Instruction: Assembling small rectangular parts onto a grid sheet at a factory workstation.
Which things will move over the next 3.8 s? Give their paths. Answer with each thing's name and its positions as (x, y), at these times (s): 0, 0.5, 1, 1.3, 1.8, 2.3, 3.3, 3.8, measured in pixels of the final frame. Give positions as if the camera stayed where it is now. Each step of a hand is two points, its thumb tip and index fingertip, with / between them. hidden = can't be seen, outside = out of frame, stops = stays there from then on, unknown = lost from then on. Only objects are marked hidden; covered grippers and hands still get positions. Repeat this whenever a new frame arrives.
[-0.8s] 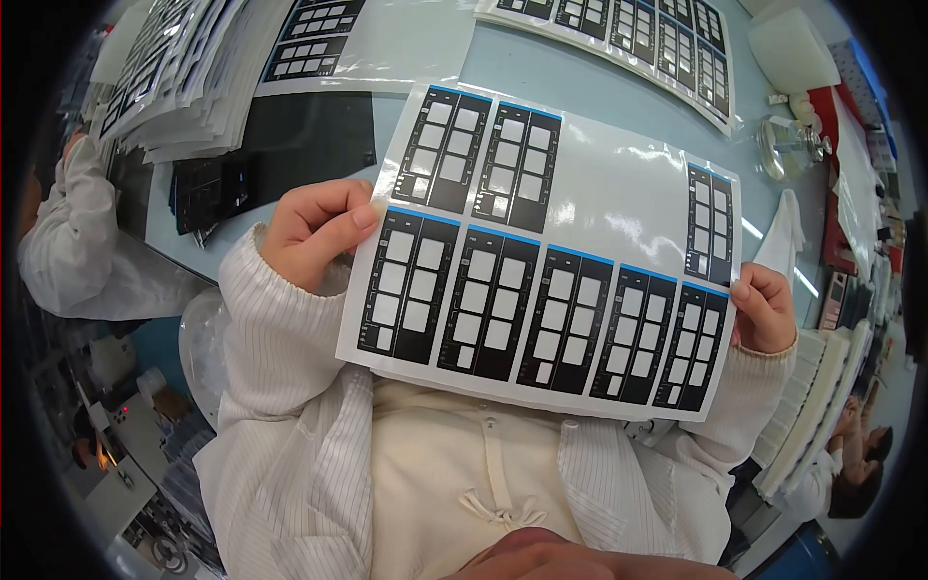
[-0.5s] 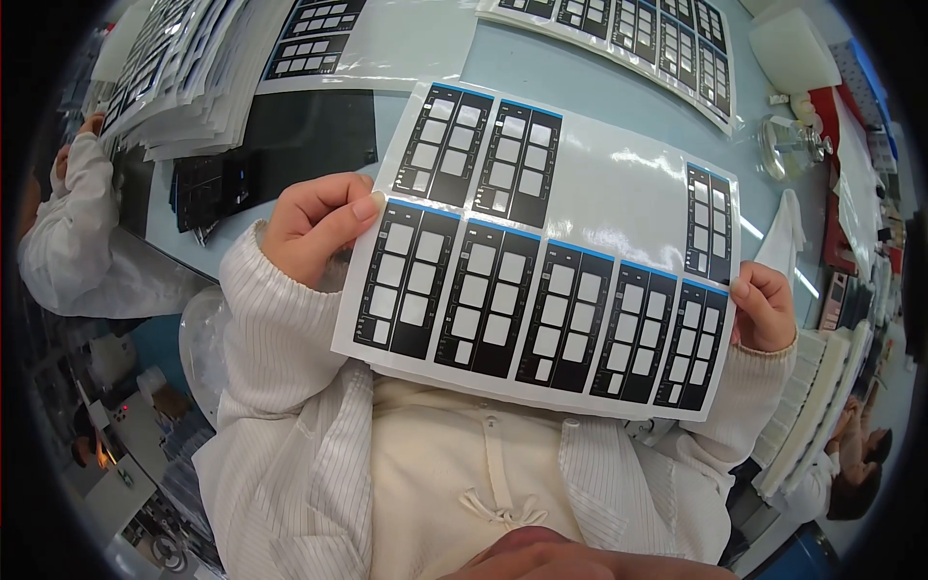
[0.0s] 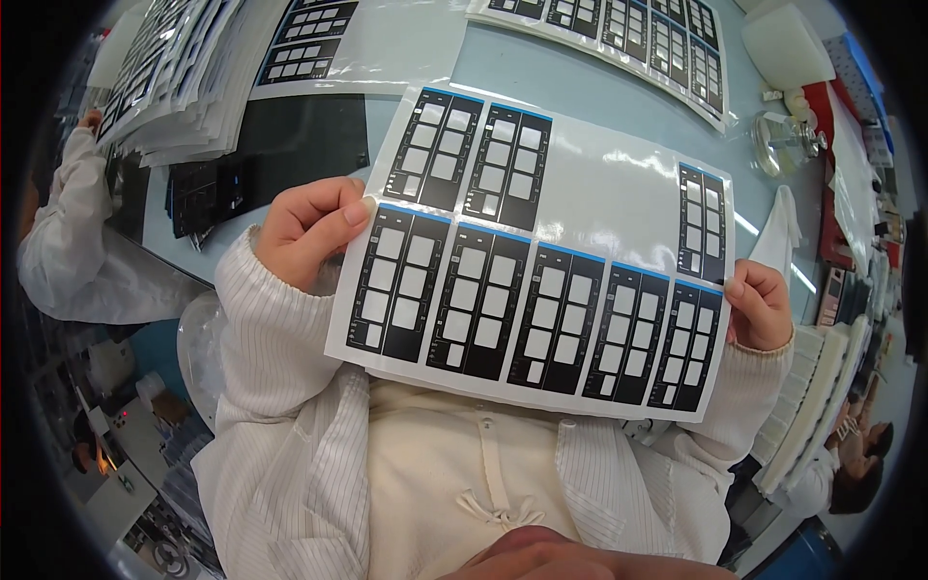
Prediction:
black rectangular panel with blue stripe: (626, 333) (624, 338) (618, 337) (614, 337) (601, 333) (594, 336) stops
left hand: (362, 212)/(356, 236) (357, 217)/(346, 243) (343, 221)/(340, 246) (339, 217)/(339, 245) (327, 200)/(324, 231) (319, 197)/(316, 219) (316, 205)/(305, 230) (316, 206)/(308, 234)
right hand: (732, 280)/(732, 304) (731, 286)/(730, 307) (726, 294)/(726, 312) (723, 292)/(722, 313) (712, 286)/(714, 312) (709, 284)/(714, 311) (703, 297)/(712, 317) (704, 297)/(710, 316)

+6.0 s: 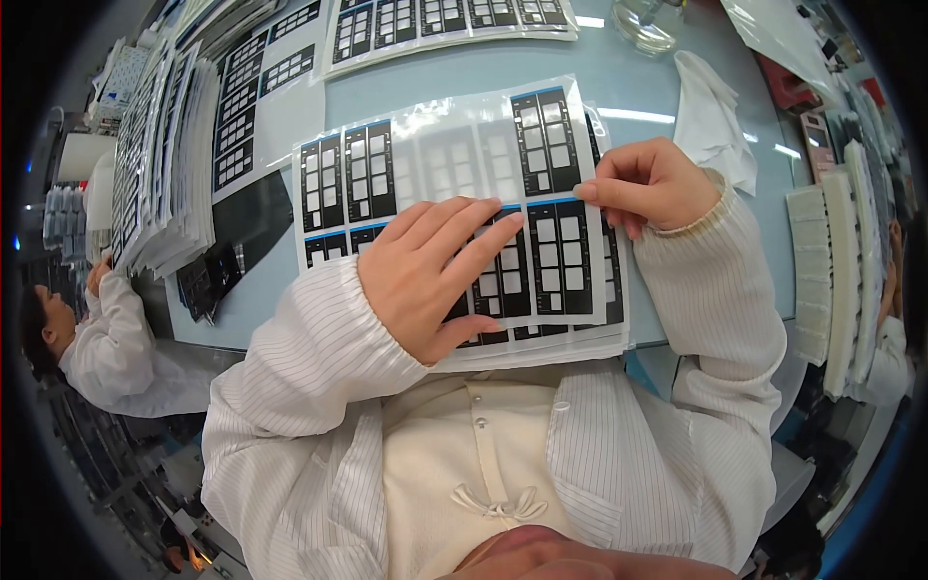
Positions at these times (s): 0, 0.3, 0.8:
left hand: (482, 319)/(515, 217) (477, 315)/(512, 214) (481, 304)/(466, 241)

